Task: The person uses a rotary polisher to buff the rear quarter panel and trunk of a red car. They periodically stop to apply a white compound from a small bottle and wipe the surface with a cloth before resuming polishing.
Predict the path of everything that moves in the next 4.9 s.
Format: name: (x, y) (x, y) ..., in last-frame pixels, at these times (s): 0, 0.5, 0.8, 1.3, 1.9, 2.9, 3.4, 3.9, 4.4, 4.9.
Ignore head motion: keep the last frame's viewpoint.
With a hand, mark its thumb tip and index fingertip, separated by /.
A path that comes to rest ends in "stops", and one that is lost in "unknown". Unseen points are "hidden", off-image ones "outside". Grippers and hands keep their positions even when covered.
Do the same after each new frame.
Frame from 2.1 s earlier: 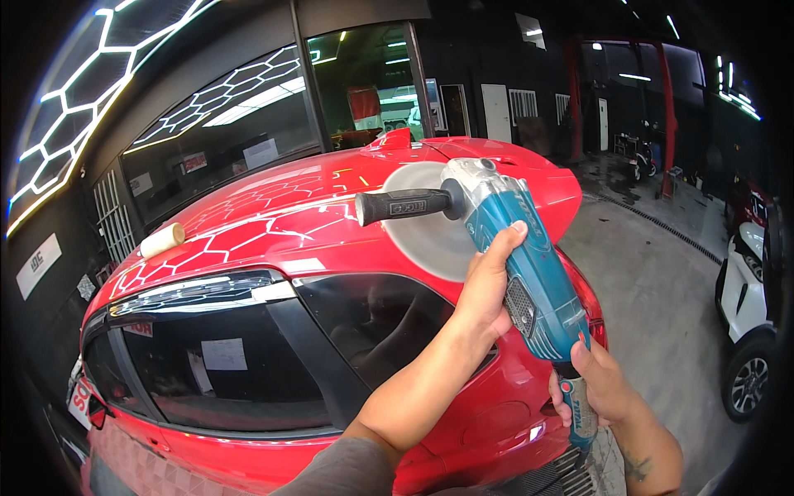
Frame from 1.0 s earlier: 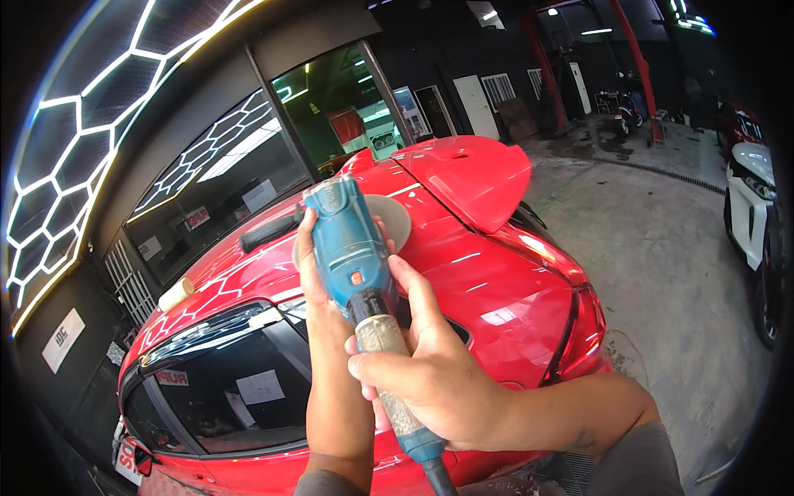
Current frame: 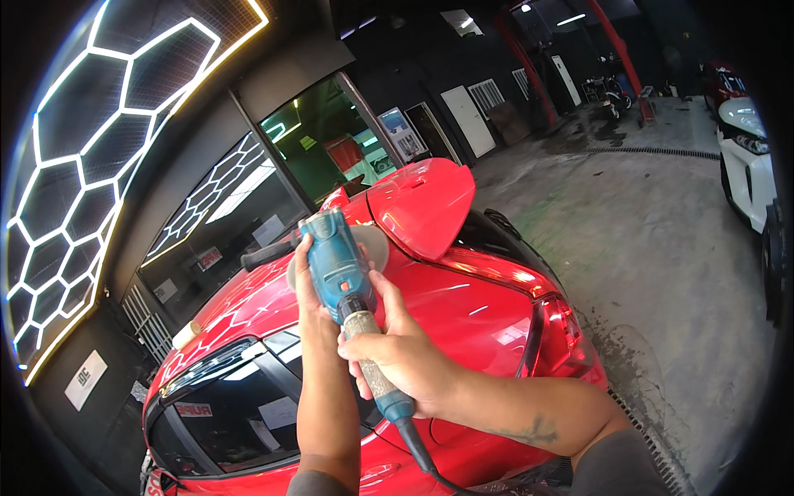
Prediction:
teal rotary polisher: (337, 268) (348, 259) (344, 258) (336, 262) (190, 410) (166, 449) (166, 452) (165, 474) (173, 457) (171, 466)
left hand: (302, 235)/(343, 231) (311, 230)/(350, 228) (309, 229)/(346, 228) (298, 239)/(339, 238) (185, 441)/(210, 388) (176, 477)/(176, 436) (181, 485)/(178, 439) (181, 495)/(178, 453) (182, 482)/(182, 443) outside/(184, 446)
right hand: (344, 348)/(368, 282) (365, 341)/(380, 275) (376, 334)/(383, 273) (370, 342)/(375, 282) (376, 210)/(379, 209) (365, 210)/(373, 218) (370, 223)/(372, 221) (385, 217)/(381, 218) (390, 216)/(383, 216) (383, 216)/(385, 216)

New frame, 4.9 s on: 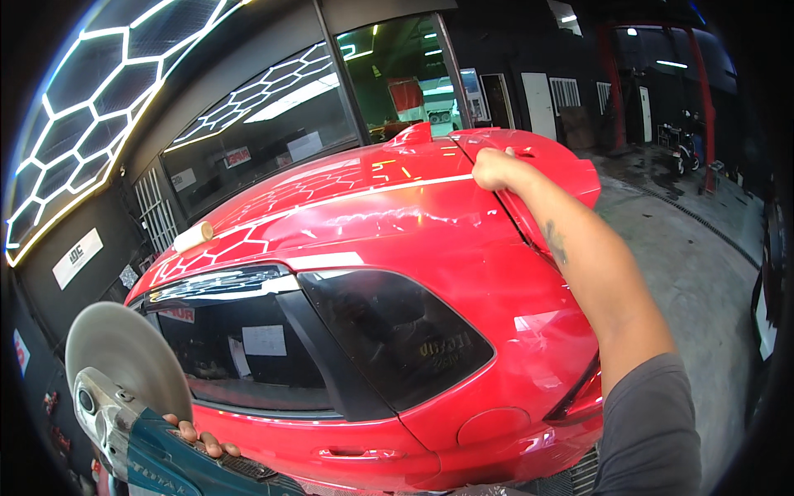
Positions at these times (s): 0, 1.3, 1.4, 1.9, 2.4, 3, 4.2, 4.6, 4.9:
teal rotary polisher: (146, 444) outside outside outside outside outside (101, 442) hidden hidden
white compound bottle: (192, 237) (192, 237) (192, 237) (192, 237) (192, 237) (192, 237) (192, 237) (187, 237) (198, 207)
long roof trim strip: (341, 196) (314, 198) (294, 193) (236, 178) (113, 241) (193, 188) (339, 192) (284, 207) (284, 207)
left hand: outside/(166, 413) outside/(134, 493) outside/(134, 495) outside/(136, 489) outside/(138, 492) outside/(138, 495) (124, 493)/(111, 434) unknown
right hand: (489, 176)/(486, 175) (452, 107)/(463, 103) (434, 77)/(449, 75) outside (114, 110)/(124, 84) (251, 6)/(256, 7) (464, 132)/(483, 154) (212, 231)/(211, 200) (219, 207)/(233, 186)

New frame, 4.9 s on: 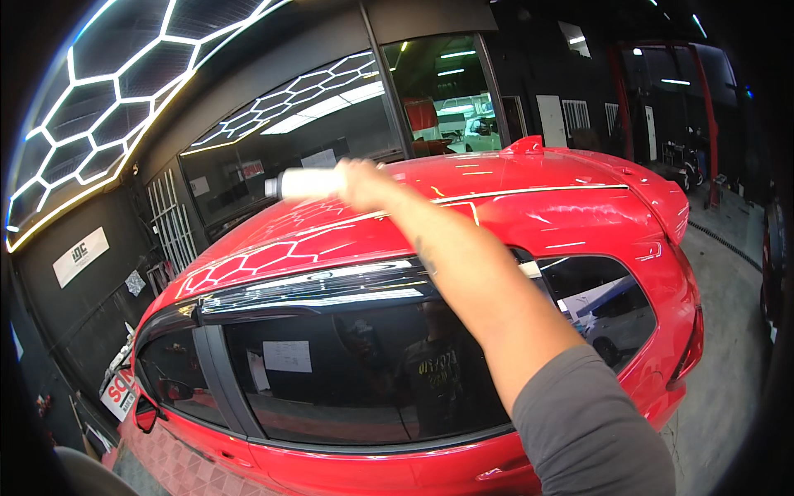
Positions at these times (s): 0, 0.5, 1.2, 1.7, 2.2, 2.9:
white compound bottle: (313, 185) (532, 128) (522, 141) stops
long roof trim strip: (478, 195) (478, 195) (478, 195) (478, 195) (478, 195) (490, 162)
right hand: (334, 192)/(350, 170) (525, 149)/(532, 133) (519, 151)/(532, 132) (579, 192)/(573, 186) (590, 195)/(598, 186) (589, 76)/(590, 71)

